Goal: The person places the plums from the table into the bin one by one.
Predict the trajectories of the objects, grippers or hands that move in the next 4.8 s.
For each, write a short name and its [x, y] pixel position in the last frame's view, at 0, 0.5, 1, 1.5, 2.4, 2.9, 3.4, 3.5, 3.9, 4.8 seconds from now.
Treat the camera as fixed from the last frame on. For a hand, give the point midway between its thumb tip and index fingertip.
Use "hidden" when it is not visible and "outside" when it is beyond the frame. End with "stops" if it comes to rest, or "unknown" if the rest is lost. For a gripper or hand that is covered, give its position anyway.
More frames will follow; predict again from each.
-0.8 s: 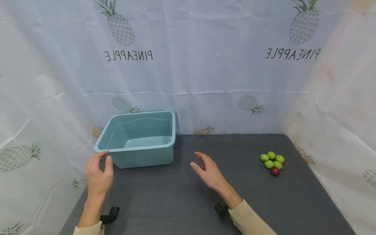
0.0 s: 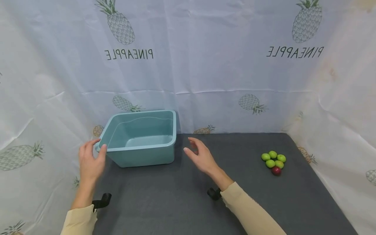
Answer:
light blue plastic bin: [140, 138] [140, 138] [140, 139] [141, 139] [146, 142] [150, 143] [157, 145] [159, 145] [163, 146] [175, 148]
left hand: [98, 144] [96, 138] [99, 136] [101, 138] [108, 141] [112, 141] [119, 142] [121, 143] [125, 144] [138, 147]
right hand: [186, 144] [180, 136] [171, 133] [169, 134] [174, 138] [180, 139] [188, 141] [190, 142] [195, 142] [210, 145]

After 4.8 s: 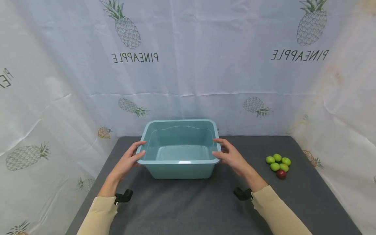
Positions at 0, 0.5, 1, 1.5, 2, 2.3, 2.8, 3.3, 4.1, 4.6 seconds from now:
light blue plastic bin: [180, 149] [187, 150] [193, 152] [199, 154] [203, 156] [205, 157] [206, 158] [208, 158] [212, 161] [213, 162]
left hand: [143, 148] [150, 149] [156, 150] [162, 152] [166, 156] [167, 156] [168, 157] [170, 158] [173, 160] [173, 162]
right hand: [214, 147] [222, 148] [229, 150] [237, 153] [243, 156] [245, 156] [247, 158] [249, 158] [254, 162] [256, 164]

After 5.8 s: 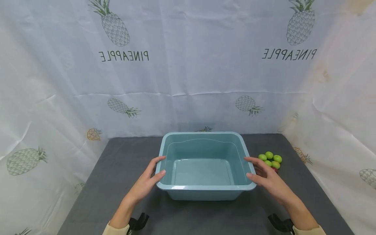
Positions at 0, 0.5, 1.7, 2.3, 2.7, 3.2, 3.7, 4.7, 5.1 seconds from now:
dark red plum: [276, 170] [276, 170] [276, 170] [276, 170] [274, 171] [275, 171] [274, 169] [268, 161] [263, 155]
right hand: [249, 167] [251, 166] [278, 163] [280, 169] [277, 171] [277, 172] [275, 168] [269, 159] [264, 154]

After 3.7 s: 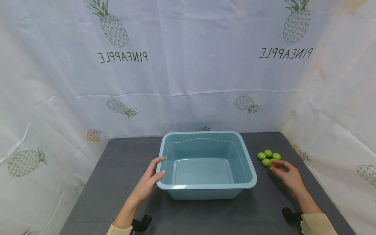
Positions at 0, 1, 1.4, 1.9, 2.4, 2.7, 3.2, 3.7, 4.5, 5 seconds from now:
dark red plum: [273, 166] [267, 158] [262, 152] [255, 146] [245, 141] [240, 139] [229, 134] [213, 133] [194, 145] [188, 151]
right hand: [274, 166] [268, 157] [263, 152] [256, 146] [247, 141] [240, 139] [228, 136] [211, 135] [191, 150] [189, 154]

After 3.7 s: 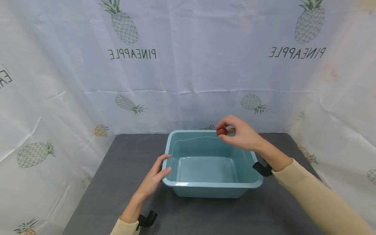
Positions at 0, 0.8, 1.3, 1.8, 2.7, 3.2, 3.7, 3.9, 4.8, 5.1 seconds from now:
dark red plum: [222, 132] [201, 143] [195, 149] [190, 151] [188, 164] stops
right hand: [219, 134] [198, 148] [195, 152] [190, 154] [183, 164] [186, 157] [199, 153] [206, 155] [245, 150] [260, 148]

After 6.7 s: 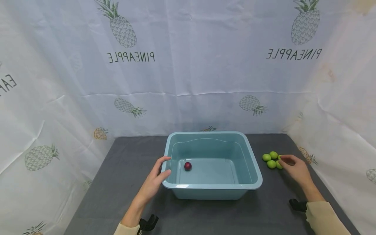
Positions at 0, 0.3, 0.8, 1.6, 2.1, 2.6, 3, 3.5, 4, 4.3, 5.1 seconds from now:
green plum: [280, 164] [280, 166] [281, 167] [281, 165] [277, 161] [270, 158] [268, 155] [265, 150] [258, 145] [253, 141] [235, 137]
right hand: [283, 160] [281, 164] [282, 167] [282, 164] [278, 161] [271, 157] [270, 155] [266, 150] [259, 146] [253, 142] [235, 138]

